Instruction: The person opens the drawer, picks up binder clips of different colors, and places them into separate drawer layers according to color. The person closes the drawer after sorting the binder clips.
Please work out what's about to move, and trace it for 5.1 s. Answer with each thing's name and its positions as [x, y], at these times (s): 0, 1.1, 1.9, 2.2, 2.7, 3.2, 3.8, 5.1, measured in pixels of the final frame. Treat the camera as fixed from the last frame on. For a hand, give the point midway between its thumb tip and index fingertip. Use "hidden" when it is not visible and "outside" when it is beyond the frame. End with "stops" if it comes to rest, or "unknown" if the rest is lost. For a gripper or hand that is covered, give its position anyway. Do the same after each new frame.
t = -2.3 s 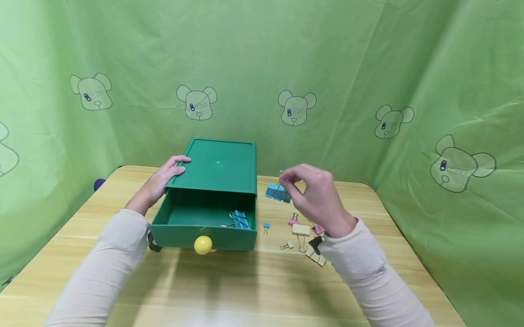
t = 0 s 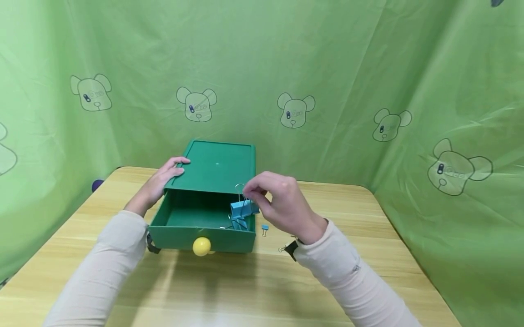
large blue binder clip: [242, 208] [239, 213] [219, 224] stops
right hand: [259, 194] [259, 200] [263, 200] [266, 200] [274, 198] [280, 195] [280, 202] [274, 231]

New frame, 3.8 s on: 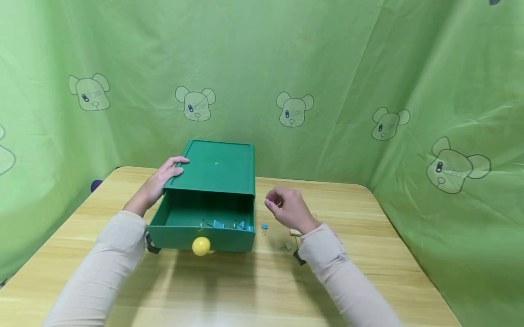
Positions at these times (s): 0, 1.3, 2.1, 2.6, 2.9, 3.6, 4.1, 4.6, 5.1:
small blue binder clip: [264, 228] [264, 227] [267, 235] [268, 235] [267, 231] [269, 219] [268, 210] [270, 206] [271, 203]
right hand: [279, 201] [274, 230] [280, 237] [281, 237] [279, 232] [278, 221] [280, 212] [282, 208] [284, 205]

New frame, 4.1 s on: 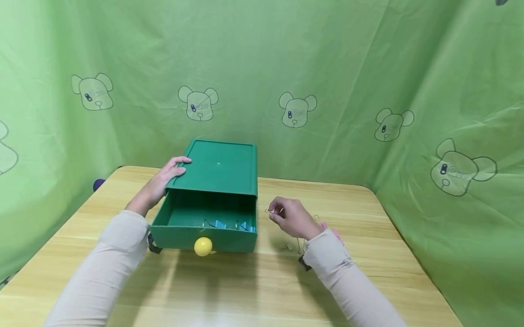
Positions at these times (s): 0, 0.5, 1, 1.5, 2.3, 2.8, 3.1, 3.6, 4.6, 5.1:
small blue binder clip: [271, 211] [273, 207] [274, 203] [273, 200] [271, 197] [268, 196] [264, 196] [258, 195] [248, 197] [246, 198]
right hand: [282, 213] [284, 209] [287, 206] [286, 204] [284, 200] [281, 200] [279, 199] [274, 200] [264, 201] [262, 201]

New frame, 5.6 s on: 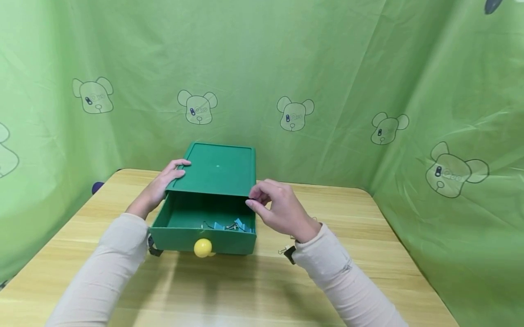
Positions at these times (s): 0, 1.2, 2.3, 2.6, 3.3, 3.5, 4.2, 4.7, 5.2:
right hand: [262, 201] [304, 191] [332, 220] [334, 233] [340, 268] [341, 272] [345, 271] [344, 271] [344, 266]

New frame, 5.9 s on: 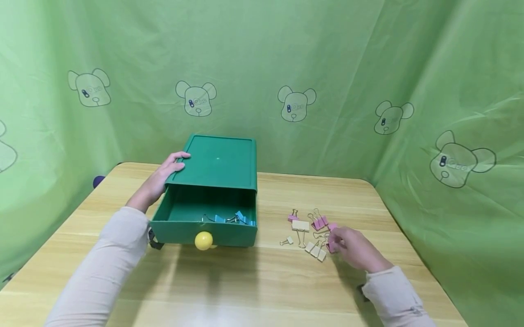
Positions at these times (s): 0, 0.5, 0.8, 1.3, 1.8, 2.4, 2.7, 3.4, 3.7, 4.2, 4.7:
small blue binder clip: [338, 243] [332, 235] [330, 226] [325, 218] [320, 213] [312, 207] [308, 203] [296, 197] [291, 195] [281, 193] [270, 192]
right hand: [344, 245] [339, 237] [334, 227] [330, 220] [328, 214] [321, 208] [316, 203] [305, 198] [299, 196] [290, 195] [278, 193]

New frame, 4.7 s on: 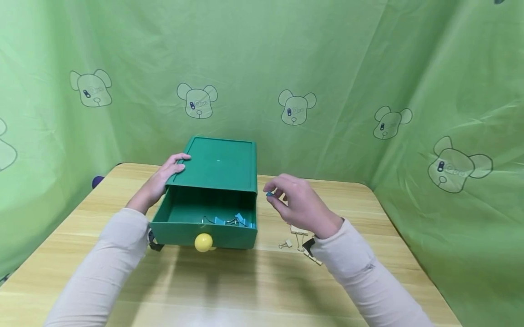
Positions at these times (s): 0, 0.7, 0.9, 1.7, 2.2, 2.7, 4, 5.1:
small blue binder clip: [270, 194] [252, 198] [249, 201] [243, 210] [240, 221] [240, 221] hidden hidden
green drawer with yellow knob: [206, 221] [206, 221] [206, 221] [206, 221] [206, 221] [206, 221] [210, 204] [211, 199]
left hand: [201, 160] [201, 160] [201, 161] [201, 161] [189, 155] [183, 174] [197, 193] [197, 189]
right hand: [278, 195] [262, 200] [259, 202] [255, 206] [264, 189] [272, 192] [260, 194] [261, 193]

